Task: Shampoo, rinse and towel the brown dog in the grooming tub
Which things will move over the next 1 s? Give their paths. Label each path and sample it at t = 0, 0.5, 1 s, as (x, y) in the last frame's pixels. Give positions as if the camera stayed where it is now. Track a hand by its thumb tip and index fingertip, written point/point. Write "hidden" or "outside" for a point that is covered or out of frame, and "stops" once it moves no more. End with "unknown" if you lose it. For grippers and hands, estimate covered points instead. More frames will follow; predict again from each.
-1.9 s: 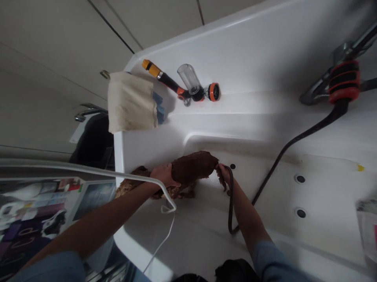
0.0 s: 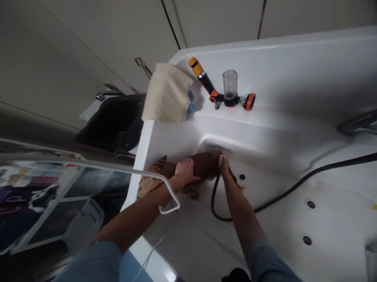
black water hose: (260, 208) (255, 209) (239, 218)
small brown dog: (193, 167) (184, 172) (185, 187)
left hand: (197, 177)/(189, 162) (202, 185)/(197, 168) (168, 180)/(167, 164)
right hand: (216, 155)/(213, 154) (196, 158)/(194, 156) (176, 168)/(173, 166)

